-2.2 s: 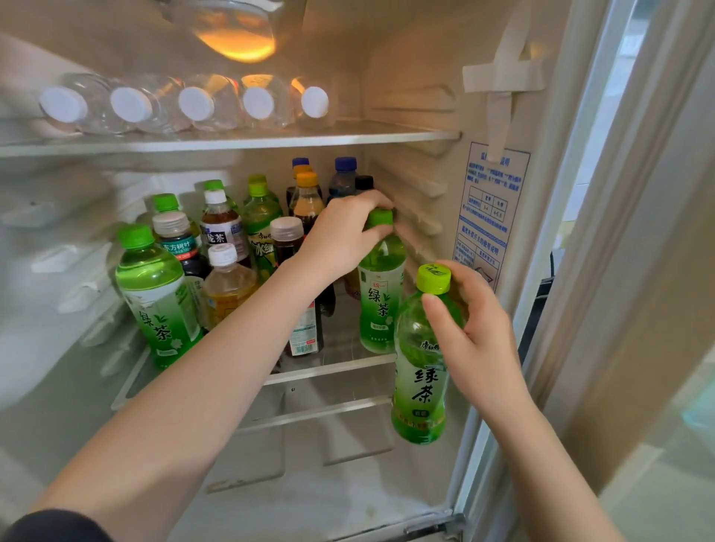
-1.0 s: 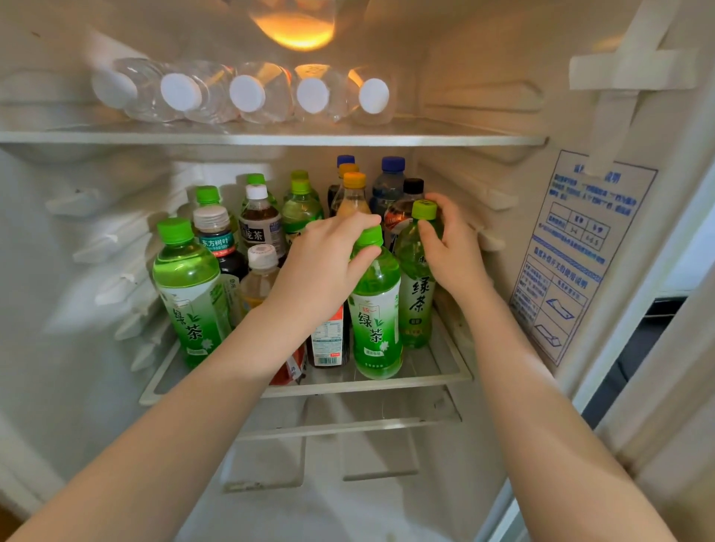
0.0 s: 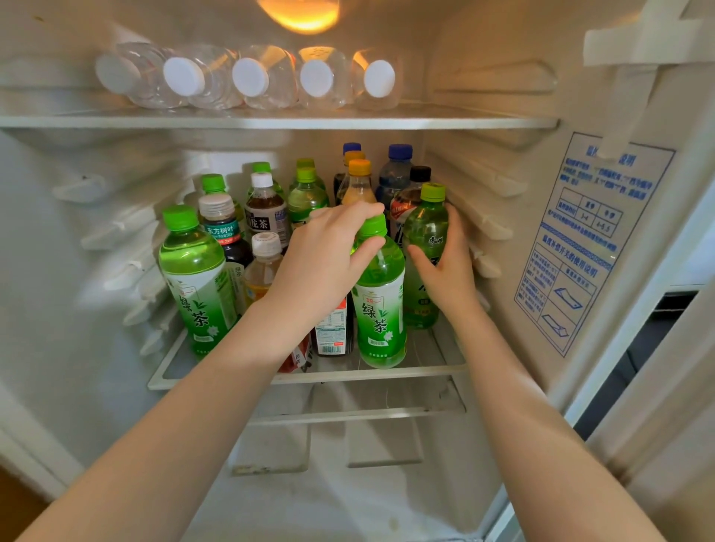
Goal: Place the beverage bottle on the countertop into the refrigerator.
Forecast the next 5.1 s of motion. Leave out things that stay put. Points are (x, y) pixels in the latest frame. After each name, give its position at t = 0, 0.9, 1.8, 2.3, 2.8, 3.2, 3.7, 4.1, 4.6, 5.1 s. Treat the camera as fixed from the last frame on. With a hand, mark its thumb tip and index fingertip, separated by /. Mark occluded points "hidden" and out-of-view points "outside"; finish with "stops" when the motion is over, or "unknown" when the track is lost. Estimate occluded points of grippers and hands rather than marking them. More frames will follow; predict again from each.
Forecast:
green tea bottle with lime cap and green label: (423, 259) (418, 221) stops
dark tea bottle with teal neck band: (332, 316) (332, 316) (332, 316) (322, 288) (317, 292) (305, 288) (305, 287) (298, 272) (301, 258) (301, 258)
yellow and red energy drink bottle: (274, 296) (274, 296) (274, 296) (241, 302) (235, 309) (234, 309) (233, 314) (241, 315) (274, 309) (278, 308)
left hand: (381, 238)/(381, 204) (354, 215)/(367, 191) (279, 251)/(288, 220) (270, 262)/(280, 237) (254, 263)/(259, 235) (245, 264)/(247, 239) (233, 272)/(235, 245) (235, 271)/(237, 247) (259, 257)/(277, 219) (307, 206)/(307, 178)
right hand: (408, 247)/(440, 202) (378, 271)/(402, 232) (344, 213)/(366, 190) (303, 232)/(315, 202) (308, 240)/(308, 208) (305, 242)/(282, 217) (280, 223)/(306, 214) (297, 212)/(279, 199) (319, 204)/(284, 173) (364, 212)/(371, 199)

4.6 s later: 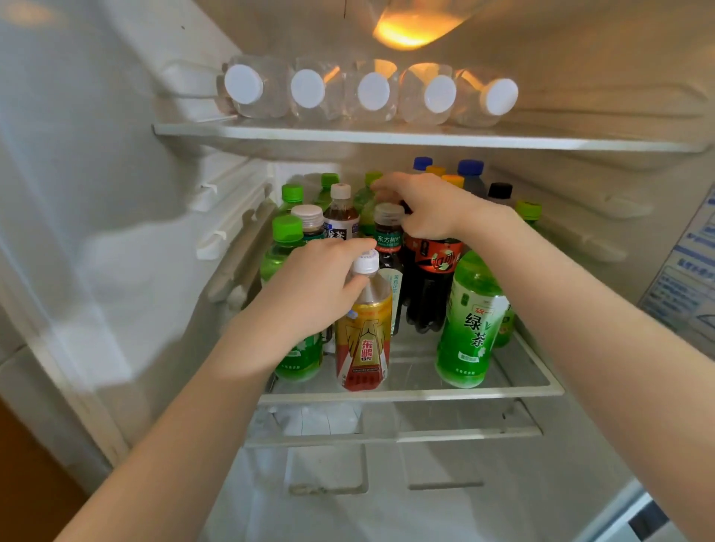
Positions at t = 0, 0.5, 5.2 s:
left hand: (363, 271)/(378, 233) (398, 220)/(391, 191) (415, 197)/(404, 192)
right hand: (410, 219)/(372, 186) (470, 229)/(476, 216) (473, 232)/(481, 219)

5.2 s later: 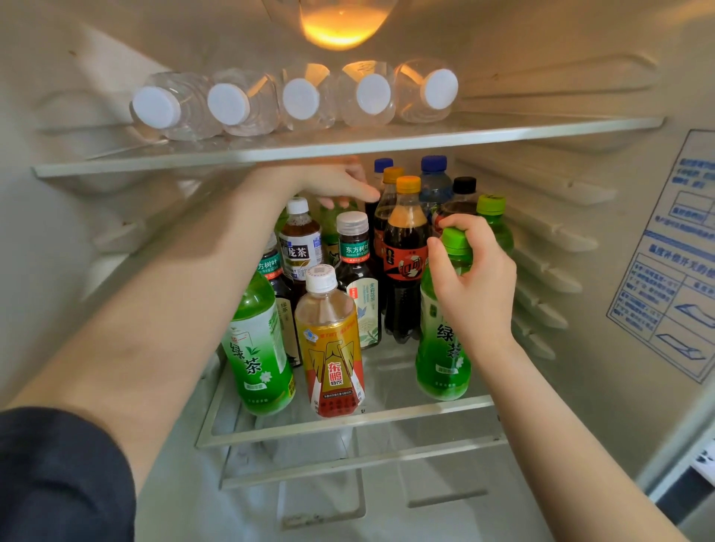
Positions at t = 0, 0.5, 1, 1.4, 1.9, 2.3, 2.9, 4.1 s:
green tea bottle with white and green label: (445, 322) (444, 321) (444, 319) (434, 322) (418, 324) (422, 321) (522, 341) (419, 340)
left hand: (374, 204)/(364, 199) (353, 242)/(361, 219) (348, 198)/(347, 179) (255, 238)/(260, 220) (243, 276)/(236, 228) (247, 272)/(235, 222) (349, 336)/(309, 281) (258, 287)/(211, 250)
right hand: (433, 237)/(440, 222) (431, 236)/(439, 224) (432, 238)/(438, 220) (418, 240)/(419, 222) (397, 248)/(414, 210) (396, 274)/(443, 237) (529, 295)/(550, 262) (397, 305)/(422, 260)

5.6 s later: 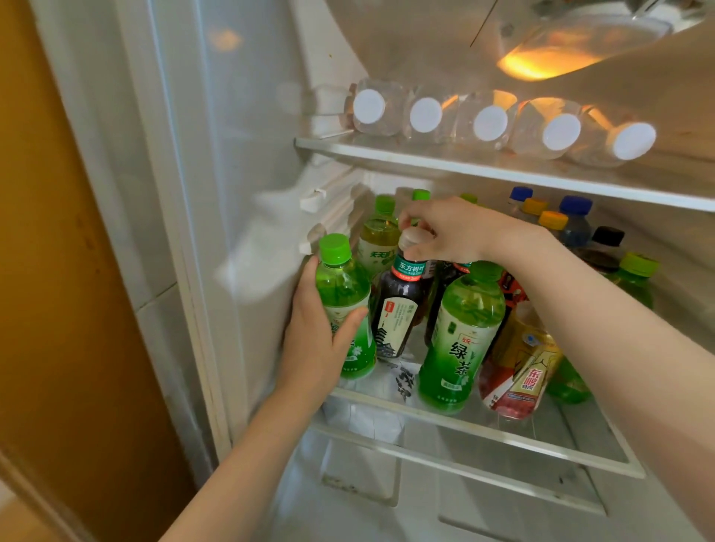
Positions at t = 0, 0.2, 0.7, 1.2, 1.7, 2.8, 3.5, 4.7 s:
green tea bottle with white and green label: (346, 310) (351, 306) (362, 297) (346, 304) (339, 312) (335, 335) (369, 310) (373, 310)
dark tea bottle with teal neck band: (400, 300) (418, 310) (418, 319) stops
brown oolong tea bottle with white cap: (418, 251) (418, 251) (417, 244) (410, 255) (394, 265) (469, 247) (637, 384) (604, 349)
left hand: (364, 308)/(322, 251) (370, 303)/(330, 246) (384, 290)/(346, 234) (367, 306)/(318, 252) (363, 315)/(315, 256) (350, 338)/(292, 279) (378, 290)/(339, 242) (373, 294)/(336, 250)
right hand: (403, 253)/(399, 230) (421, 260)/(416, 237) (427, 203)/(428, 196) (413, 213)/(425, 207) (383, 223)/(402, 221) (566, 179)/(564, 158) (714, 314)/(690, 284) (575, 396)/(634, 375)

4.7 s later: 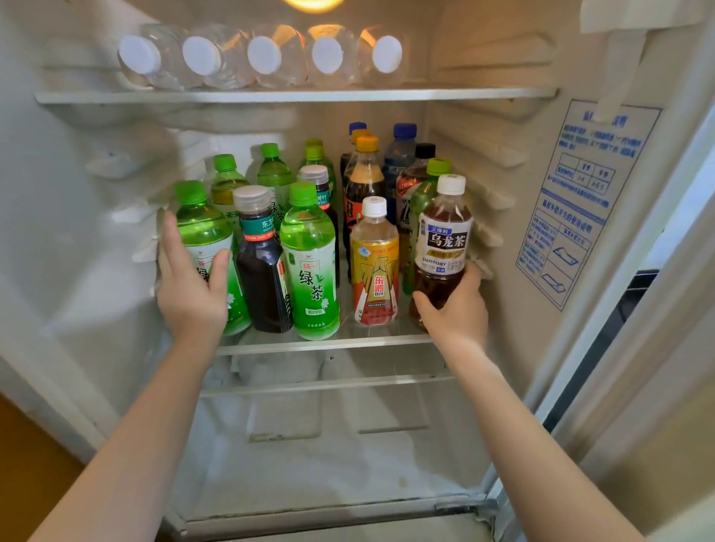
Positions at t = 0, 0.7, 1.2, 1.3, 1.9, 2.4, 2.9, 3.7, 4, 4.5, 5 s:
yellow and red energy drink bottle: (374, 265) (374, 265) (374, 265) (374, 265) (374, 265) (374, 265) (374, 265) (367, 263) (367, 258) (361, 254) (331, 239)
brown oolong tea bottle with white cap: (442, 248) (448, 247) (478, 265) (477, 261) (453, 250) (453, 249) (457, 243) (392, 213) stops
left hand: (219, 249)/(163, 213) (219, 250)/(163, 216) (223, 233)/(169, 205) (253, 212)/(226, 185) (451, 161)/(449, 142) (445, 165)/(450, 154) (349, 161)/(369, 146) (305, 224)/(306, 156) (313, 237)/(322, 182) (313, 213)/(312, 171) (279, 156)/(284, 160)
right hand: (417, 290)/(458, 260) (423, 291)/(457, 249) (438, 302)/(475, 269) (436, 300)/(472, 265) (425, 296)/(452, 252) (422, 294)/(453, 250) (433, 289)/(461, 264) (362, 209)/(352, 195) (363, 207)/(354, 192) (358, 212)/(350, 193) (288, 191)/(296, 171)

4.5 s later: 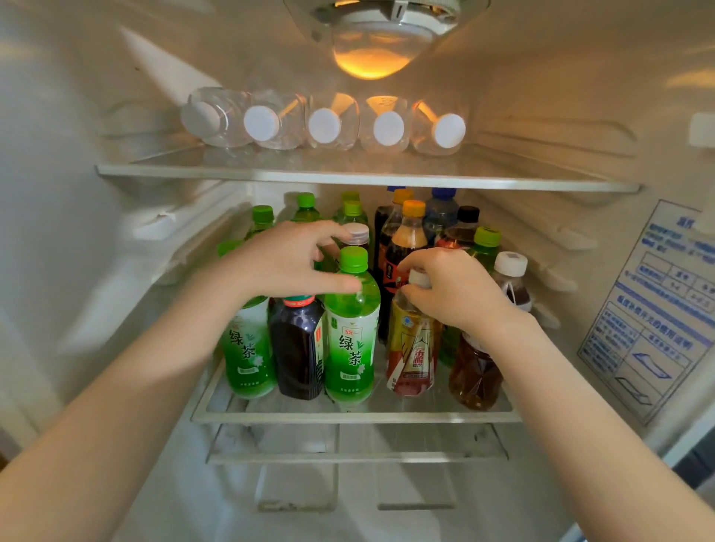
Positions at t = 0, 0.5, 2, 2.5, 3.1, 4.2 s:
green tea bottle with white and green label: (351, 329) (351, 329) (373, 349) (411, 397) (425, 418) (436, 418)
dark tea bottle with teal neck band: (298, 333) (298, 333) (297, 334) (328, 335) (342, 327) (346, 322)
left hand: (362, 285)/(358, 236) (325, 218)/(330, 222) (324, 282)/(311, 271) (368, 270)/(320, 258) (361, 360)/(329, 322) (372, 364)/(328, 339)
right hand: (403, 280)/(394, 258) (338, 261)/(343, 236) (385, 297)/(387, 265) (429, 337)/(425, 302) (442, 357)/(441, 323) (446, 358)/(449, 326)

